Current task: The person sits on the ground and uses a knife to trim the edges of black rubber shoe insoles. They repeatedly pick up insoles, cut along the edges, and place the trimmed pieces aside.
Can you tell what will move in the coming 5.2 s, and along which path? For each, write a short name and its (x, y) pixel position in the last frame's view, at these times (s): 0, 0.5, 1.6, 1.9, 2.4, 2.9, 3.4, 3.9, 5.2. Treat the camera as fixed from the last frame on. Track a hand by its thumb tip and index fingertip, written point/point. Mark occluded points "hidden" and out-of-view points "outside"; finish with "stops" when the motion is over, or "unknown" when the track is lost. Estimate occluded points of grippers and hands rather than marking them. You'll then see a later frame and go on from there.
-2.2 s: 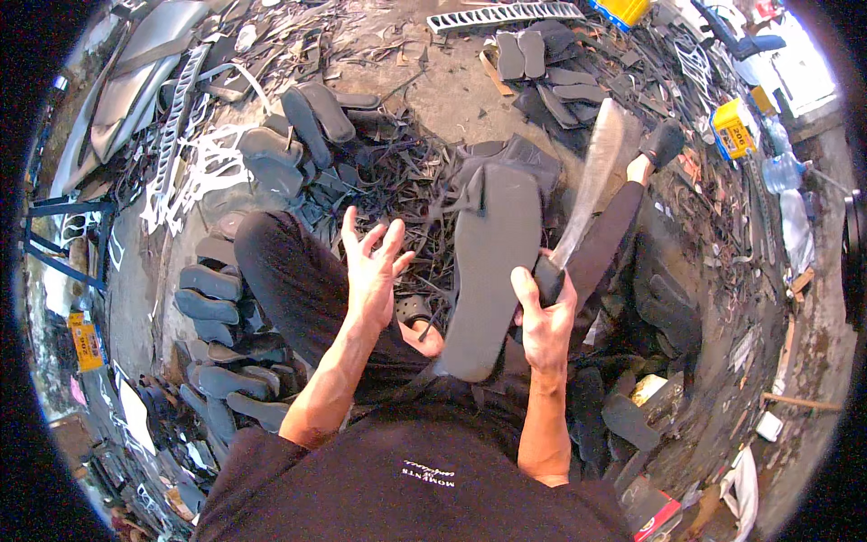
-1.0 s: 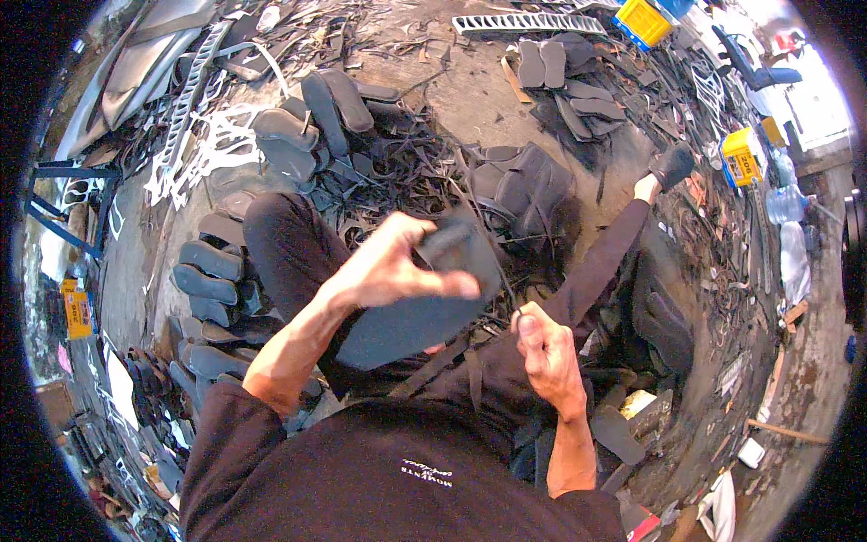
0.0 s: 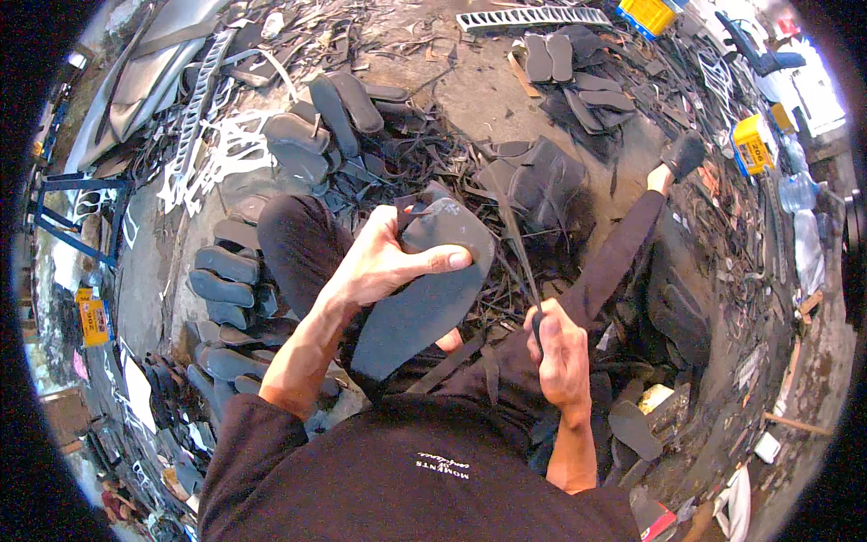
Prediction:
long knife with black handle: (522, 257) (519, 249) (483, 269) (489, 251) (493, 251) (539, 142) (522, 203) (497, 281) (487, 234)
black rubber insole: (423, 295) (448, 357) (383, 176) (408, 182) (424, 205) (489, 262) (423, 311) (436, 339) (355, 211)
left hand: (467, 259)/(460, 235) (501, 371)/(501, 333) (412, 168)/(366, 171) (442, 187)/(389, 168) (455, 224)/(417, 175) (514, 303)/(471, 234) (417, 227)/(437, 236) (457, 283)/(472, 282) (381, 204)/(374, 202)
right hand: (544, 312)/(531, 330) (524, 285)/(503, 302) (493, 323)/(492, 320) (501, 301)/(500, 308) (501, 281)/(501, 293) (547, 187)/(526, 207) (476, 328)/(472, 322) (532, 330)/(540, 325) (490, 290)/(473, 297)

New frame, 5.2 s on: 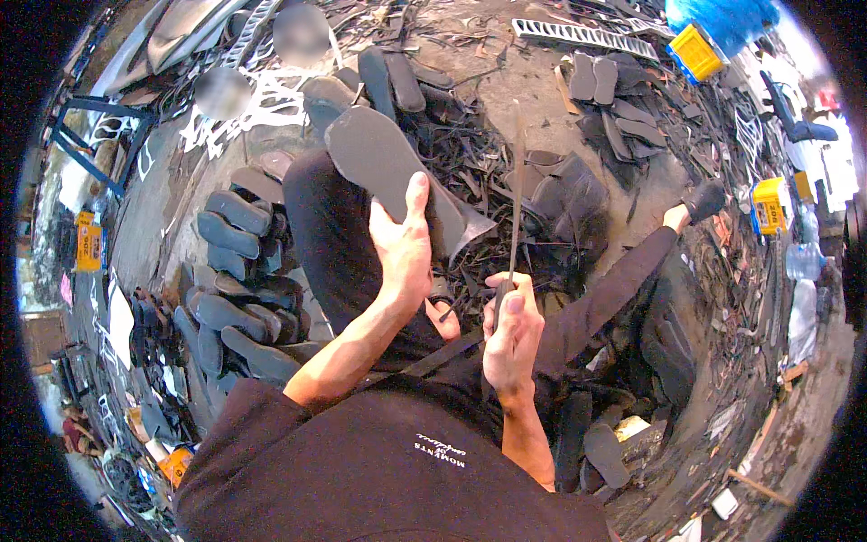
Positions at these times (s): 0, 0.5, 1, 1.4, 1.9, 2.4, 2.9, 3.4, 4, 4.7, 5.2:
long knife with black handle: (516, 230) (475, 265) (449, 258) (449, 166) (675, 290) (654, 447) (654, 323) (630, 260) (590, 267) (467, 291) (442, 243)
black rubber insole: (396, 179) (396, 182) (389, 201) (396, 219) (563, 327) (596, 441) stops
black rubber insole: hidden hidden hidden hidden (555, 184) (554, 184) (587, 201) (511, 209) (457, 210) (384, 198) (391, 201)
black rubber insole: hidden hidden hidden hidden (582, 201) (582, 205) (622, 214) (569, 205) (515, 206) (448, 173) (457, 173)
left hand: (418, 179)/(408, 177) (412, 174)/(410, 179) (402, 207)/(401, 202) (388, 225)/(402, 222) (490, 324)/(499, 332) (555, 216)/(537, 173) (561, 221)/(581, 202) (467, 175)/(485, 170) (489, 234)/(460, 210) (398, 193)/(388, 199) (402, 199)/(396, 209)
right hand: (510, 284)/(489, 289) (481, 309)/(475, 313) (461, 306)/(459, 313) (457, 209)/(438, 234) (619, 305)/(629, 304) (637, 460)/(643, 467) (643, 349)/(608, 327) (575, 270)/(572, 272) (521, 269)/(518, 274) (473, 356)/(483, 345) (436, 285)/(441, 267)

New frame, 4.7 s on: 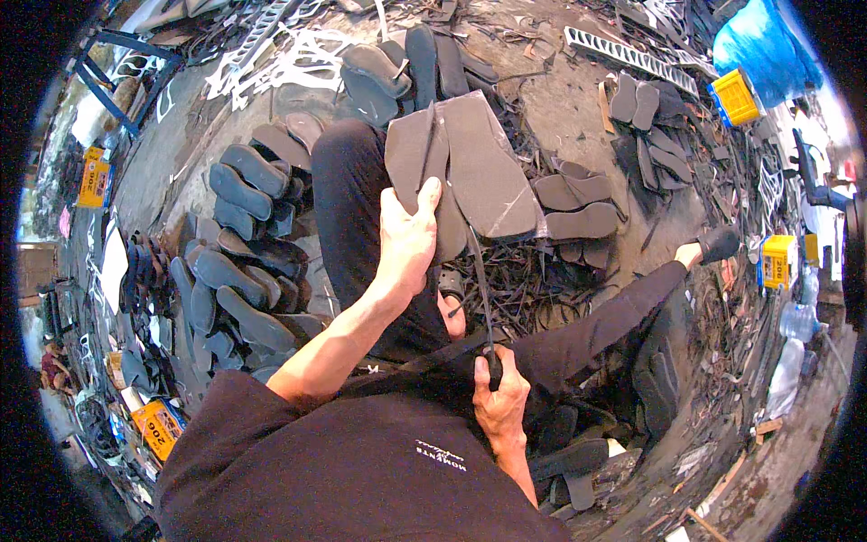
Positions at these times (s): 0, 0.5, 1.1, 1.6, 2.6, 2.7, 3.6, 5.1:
long knife with black handle: (482, 291) (467, 239) (489, 242) (530, 167) (582, 258) (583, 256) (487, 294) (466, 298)
black rubber insole: (420, 183) (428, 188) (450, 202) (439, 250) (446, 247) (432, 127) (439, 192) (416, 303)
black rubber insole: (488, 169) (497, 173) (526, 191) (532, 206) (548, 245) stops
left hand: (433, 180)/(419, 184) (438, 187)/(426, 195) (470, 208)/(447, 191) (434, 282)/(433, 253) (438, 194)/(430, 208) (384, 136)/(388, 143) (453, 196)/(454, 202) (423, 216)/(443, 229)
right hand: (478, 358)/(488, 348) (453, 281)/(461, 263) (483, 228)/(479, 202) (501, 197)/(489, 199) (550, 306)/(542, 312) (550, 305)/(543, 311) (494, 355)/(495, 349) (491, 324)/(471, 315)

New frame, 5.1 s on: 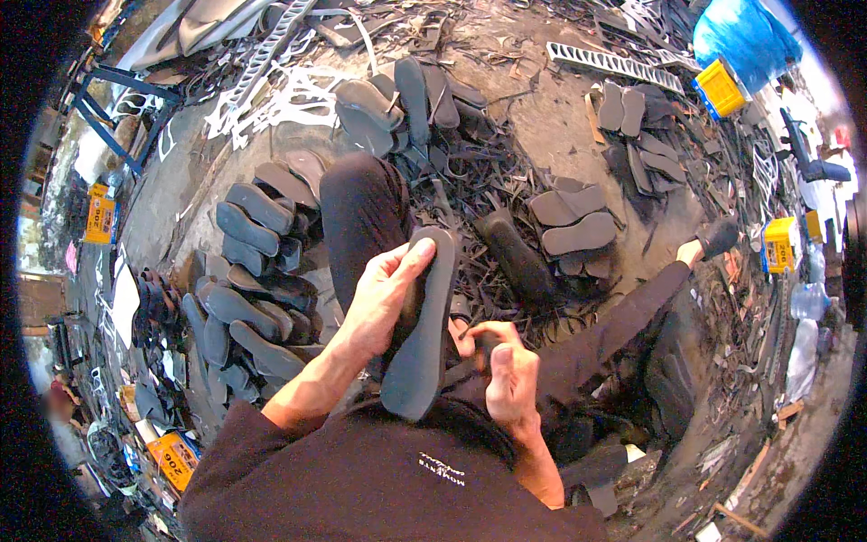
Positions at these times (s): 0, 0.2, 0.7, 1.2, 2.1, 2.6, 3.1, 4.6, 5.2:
long knife with black handle: (470, 318) (486, 320) (609, 237) (494, 298) (550, 247) (558, 246) (517, 235) (489, 296) (527, 305)
black rubber insole: (421, 325) (431, 338) (441, 199) (453, 206) (474, 270) (409, 211) hidden hidden hidden
black rubber insole: (518, 257) (518, 257) (518, 257) (518, 257) (518, 257) (518, 257) (544, 241) (514, 307) (524, 347)
left hand: (423, 244)/(443, 255) (451, 257)/(468, 279) (389, 178)/(390, 186) (460, 223)/(483, 224) (448, 304)/(447, 335) (420, 272)/(422, 260) (461, 269)/(465, 257) (471, 245)/(482, 250) (508, 300)/(510, 303)
right hand: (495, 340)/(476, 334) (502, 362)/(507, 351) (618, 282)/(570, 304) (494, 343)/(501, 336) (520, 277)/(514, 264) (521, 270)/(532, 264) (508, 262)/(542, 240) (478, 357)/(484, 339) (554, 350)/(558, 355)

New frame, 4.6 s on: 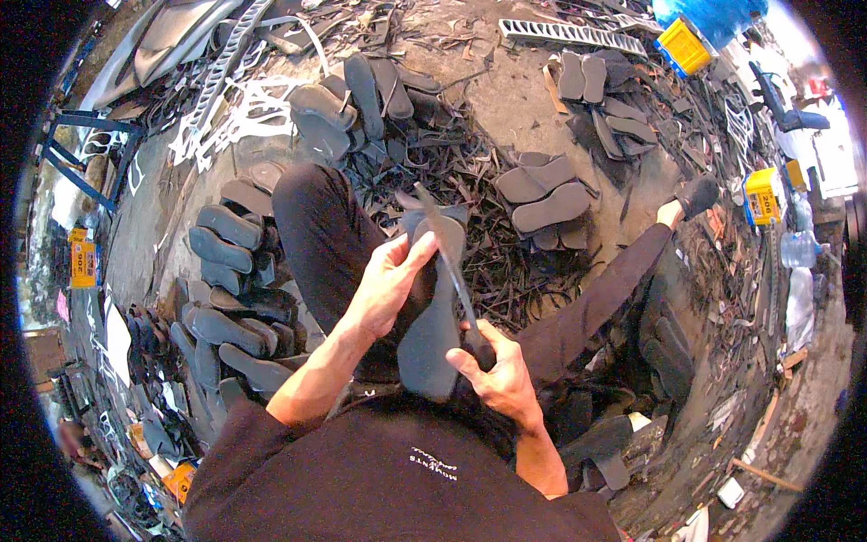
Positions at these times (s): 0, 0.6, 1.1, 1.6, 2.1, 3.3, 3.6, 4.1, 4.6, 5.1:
long knife with black handle: (458, 285) (495, 289) (492, 243) (508, 231) (458, 275) (457, 295) (476, 226) (473, 268) (519, 251) (460, 299)
black rubber insole: (433, 305) (469, 365) (588, 418) (413, 193) (327, 228) (365, 310) (348, 370) (365, 338) (345, 148) (355, 216)
left hand: (431, 235)/(445, 238) (470, 287)/(476, 290) (513, 322)/(512, 307) (449, 200)/(448, 199) (415, 229)/(423, 230) (390, 201)/(402, 217) (449, 250)/(442, 245) (449, 306)/(444, 279) (369, 197)/(366, 191) (395, 232)/(397, 228)
right hand: (454, 348)/(460, 329) (528, 333)/(536, 336) (527, 299)/(543, 327) (468, 279)/(470, 272) (469, 321)/(474, 314) (469, 336)/(466, 342) (488, 275)/(477, 293) (502, 313)/(494, 336) (533, 283)/(499, 314) (473, 341)/(472, 349)

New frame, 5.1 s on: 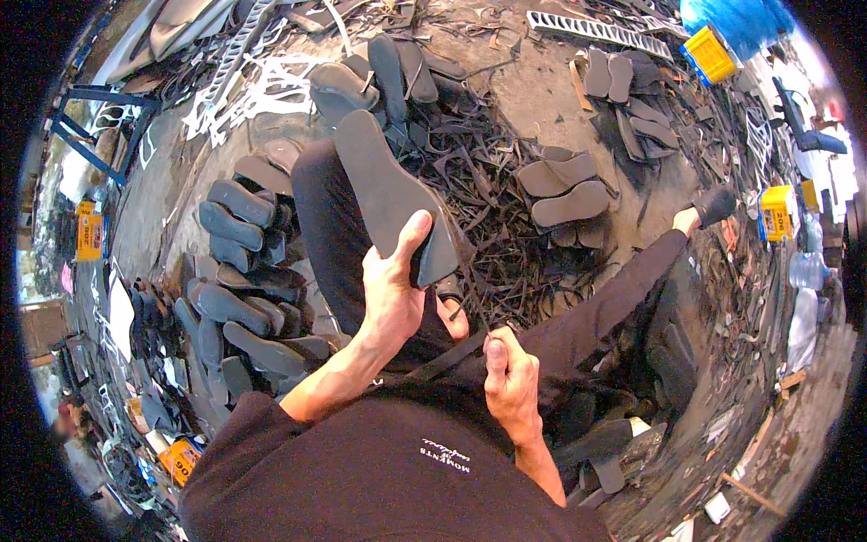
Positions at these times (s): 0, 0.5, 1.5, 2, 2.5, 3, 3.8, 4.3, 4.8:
long knife with black handle: (477, 291) (437, 255) (563, 250) (581, 208) (594, 229) (611, 259) (465, 239) (451, 202) (469, 250)
black rubber insole: (393, 201) (378, 206) (495, 272) (100, 346) hidden hidden hidden hidden hidden
black rubber insole: (557, 173) (557, 173) (557, 173) (557, 173) (578, 183) (511, 213) (395, 211) (382, 224) (401, 298)
black rubber insole: (569, 205) (569, 205) (569, 205) (569, 205) (582, 208) (545, 222) (477, 182) (480, 200) (524, 249)
left hand: (417, 218)/(418, 215) (400, 234)/(400, 234) (456, 251)/(444, 211) (173, 243)/(185, 187) (500, 257)/(503, 248) (510, 232)/(494, 217) (436, 216)/(424, 207) (443, 244)/(432, 228) (406, 233)/(417, 231)
right hand: (488, 335)/(485, 343) (452, 275)/(455, 292) (505, 285)/(510, 269) (545, 213)/(559, 227) (538, 209)/(567, 228) (570, 273)/(568, 272) (456, 290)/(466, 274) (443, 216)/(439, 203) (450, 322)/(451, 299)

